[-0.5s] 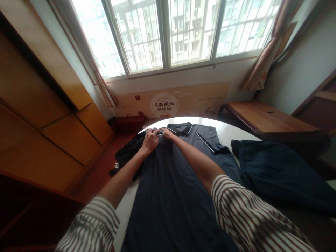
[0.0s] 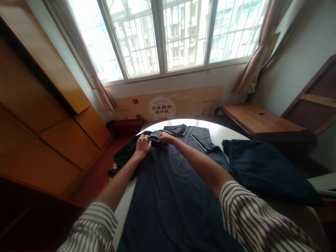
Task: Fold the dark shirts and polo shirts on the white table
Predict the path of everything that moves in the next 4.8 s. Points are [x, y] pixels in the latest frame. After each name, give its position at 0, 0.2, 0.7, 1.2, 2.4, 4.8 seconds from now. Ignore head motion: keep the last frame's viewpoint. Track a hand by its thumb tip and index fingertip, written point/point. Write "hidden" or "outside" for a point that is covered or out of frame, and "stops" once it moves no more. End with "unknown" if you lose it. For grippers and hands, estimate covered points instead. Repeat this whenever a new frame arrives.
slate-blue polo shirt with white trim: [172, 181] [172, 180] [176, 181] [175, 182] [183, 187] [208, 191]
left hand: [150, 140]/[149, 136] [159, 148]/[163, 142] [153, 133]/[150, 134] [162, 138]/[160, 134] outside [195, 117]/[194, 115]
right hand: [155, 140]/[157, 141] [156, 131]/[157, 130] [153, 159]/[153, 147] [154, 160]/[156, 147] outside outside

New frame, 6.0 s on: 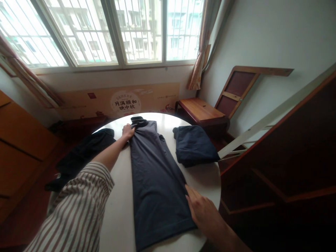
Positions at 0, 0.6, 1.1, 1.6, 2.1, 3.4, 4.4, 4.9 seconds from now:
slate-blue polo shirt with white trim: [155, 172] [144, 171] [139, 179] [141, 182] [141, 183] [142, 172] [140, 177] [141, 178]
left hand: [135, 127]/[131, 127] [145, 224]/[139, 210] outside [151, 133]/[146, 135] [148, 128]/[145, 130] [151, 124]/[149, 127] [147, 158]/[150, 154] outside
right hand: [190, 196]/[183, 187] [176, 198]/[178, 197] [175, 202]/[178, 211] [171, 217]/[178, 222] [177, 221]/[179, 229] [151, 231]/[142, 200] [177, 251]/[162, 223] [186, 232]/[173, 232]

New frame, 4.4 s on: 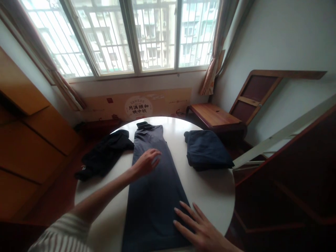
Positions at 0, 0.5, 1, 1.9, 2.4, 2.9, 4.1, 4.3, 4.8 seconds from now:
slate-blue polo shirt with white trim: [152, 176] [153, 176] [153, 201] [155, 159] [156, 158] [154, 157] [158, 175] stops
left hand: [159, 159]/[162, 155] outside/[137, 242] outside [142, 136]/[145, 132] [147, 144]/[146, 138] [141, 151]/[136, 152] [138, 166]/[133, 157] [148, 171]/[151, 160] [145, 173]/[144, 161]
right hand: outside/[172, 223] [197, 234]/[183, 231] outside [165, 134]/[159, 128] [158, 143]/[163, 137] unknown

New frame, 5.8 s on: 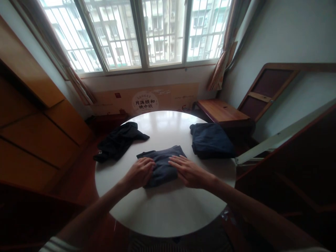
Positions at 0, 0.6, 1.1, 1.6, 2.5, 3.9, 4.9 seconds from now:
slate-blue polo shirt with white trim: [162, 167] [164, 167] [162, 167] [162, 165] [216, 137] stops
black polo shirt with striped sleeves: [119, 141] [119, 141] [119, 141] [119, 141] [119, 141] [118, 142] [151, 159]
left hand: [153, 171]/[157, 166] [154, 159]/[151, 151] [154, 168]/[151, 166] [154, 168]/[154, 166] unknown
right hand: [177, 175]/[167, 164] [177, 166]/[183, 165] [172, 161]/[179, 149] [164, 160]/[171, 144] [219, 128]/[219, 119] [172, 151]/[170, 153] [170, 158]/[171, 147]

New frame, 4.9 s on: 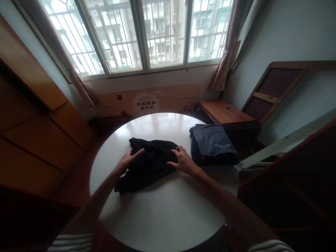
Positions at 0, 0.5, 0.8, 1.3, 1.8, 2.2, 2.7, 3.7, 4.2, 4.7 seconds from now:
black polo shirt with striped sleeves: [149, 163] [143, 154] [151, 163] [153, 162] [154, 156] [158, 158] [150, 187] [144, 167] [154, 174] [155, 166]
right hand: [168, 163]/[169, 151] [177, 129]/[175, 130] [176, 144]/[175, 137] [187, 172]/[182, 173] [186, 129]/[187, 129] [189, 137]/[189, 138] [185, 125]/[185, 126] [160, 191]/[155, 195] [169, 173]/[169, 175] unknown

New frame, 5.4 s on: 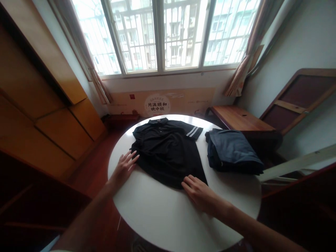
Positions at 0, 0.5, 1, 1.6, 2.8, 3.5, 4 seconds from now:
black polo shirt with striped sleeves: [169, 154] [169, 160] [169, 171] [162, 163] [166, 163] [166, 160] [167, 163]
left hand: [135, 165]/[140, 157] [135, 178]/[138, 178] [155, 147]/[154, 143] [151, 136]/[151, 132] [162, 131]/[160, 127] [161, 145]/[161, 141] [146, 184]/[150, 169]
right hand: [189, 194]/[185, 192] [205, 198]/[197, 199] unknown

